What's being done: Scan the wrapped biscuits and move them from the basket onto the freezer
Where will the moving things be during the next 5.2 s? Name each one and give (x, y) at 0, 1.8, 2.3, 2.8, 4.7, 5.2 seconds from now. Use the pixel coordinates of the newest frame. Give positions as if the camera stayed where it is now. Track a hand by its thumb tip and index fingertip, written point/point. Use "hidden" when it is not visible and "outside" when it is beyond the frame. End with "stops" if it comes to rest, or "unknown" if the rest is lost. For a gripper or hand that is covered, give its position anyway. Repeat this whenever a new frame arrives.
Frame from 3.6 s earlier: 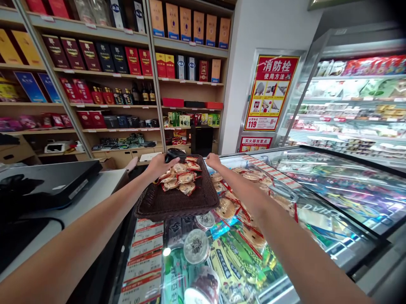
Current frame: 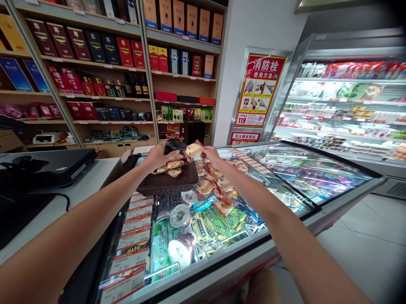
black handheld barcode scanner: (174, 147) (139, 160) (154, 151) (174, 152) (131, 159) (150, 152)
wrapped biscuit with red edges: hidden hidden (183, 152) (196, 152) hidden hidden
left hand: (180, 151)/(170, 157) (143, 163)/(140, 167) (160, 155)/(154, 160) (182, 156)/(171, 164) (139, 162)/(133, 170) (157, 155)/(150, 163)

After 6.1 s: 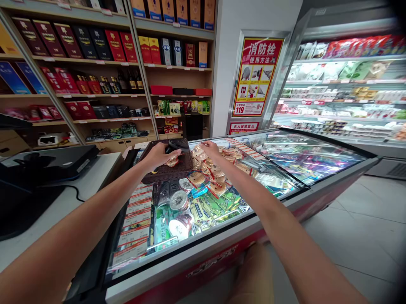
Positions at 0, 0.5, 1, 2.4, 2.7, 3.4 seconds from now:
black handheld barcode scanner: (177, 146) (177, 146) (176, 148) (122, 156) (127, 153) (189, 140)
wrapped biscuit with red edges: hidden hidden hidden hidden (162, 150) (207, 148)
left hand: (182, 151)/(175, 156) (182, 151)/(175, 155) (182, 153)/(175, 155) (128, 159)/(125, 166) (134, 154)/(130, 161) (194, 146)/(182, 152)
right hand: (203, 142)/(200, 142) (210, 146)/(205, 143) (206, 147)/(204, 144) unknown

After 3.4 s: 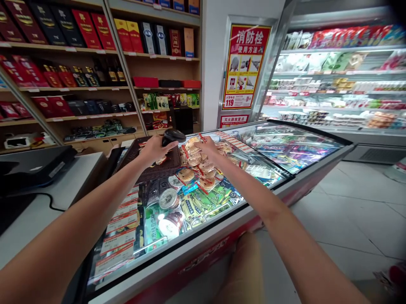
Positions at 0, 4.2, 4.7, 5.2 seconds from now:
black handheld barcode scanner: (173, 137) (148, 146) (108, 159) (101, 157)
left hand: (178, 143)/(167, 151) (155, 149)/(149, 155) (115, 161)/(112, 166) (110, 160)/(109, 166)

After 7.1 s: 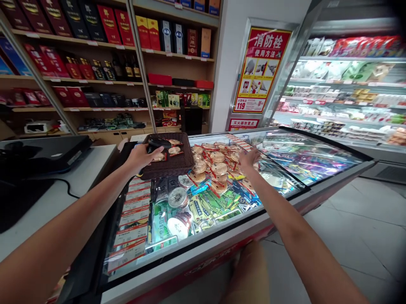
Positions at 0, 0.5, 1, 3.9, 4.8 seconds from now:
black handheld barcode scanner: (157, 144) (133, 149) (135, 151) (140, 150) (196, 149)
wrapped biscuit with red edges: (174, 150) (165, 150) hidden hidden hidden
wrapped biscuit with red edges: (159, 156) (159, 156) (159, 156) (175, 150) (221, 159)
left hand: (165, 148)/(157, 155) (140, 152)/(133, 160) (142, 154)/(136, 161) (147, 154)/(139, 161) (201, 157)/(190, 158)

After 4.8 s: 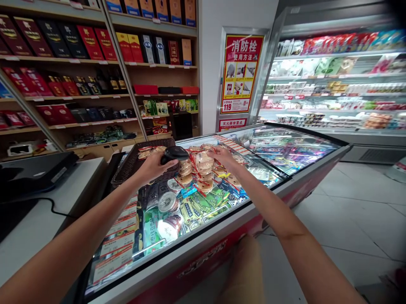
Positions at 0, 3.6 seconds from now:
black handheld barcode scanner: (174, 154) (135, 166)
left hand: (179, 161)/(171, 163) (142, 168)/(137, 175)
right hand: (207, 153)/(210, 153) (215, 154)/(218, 153)

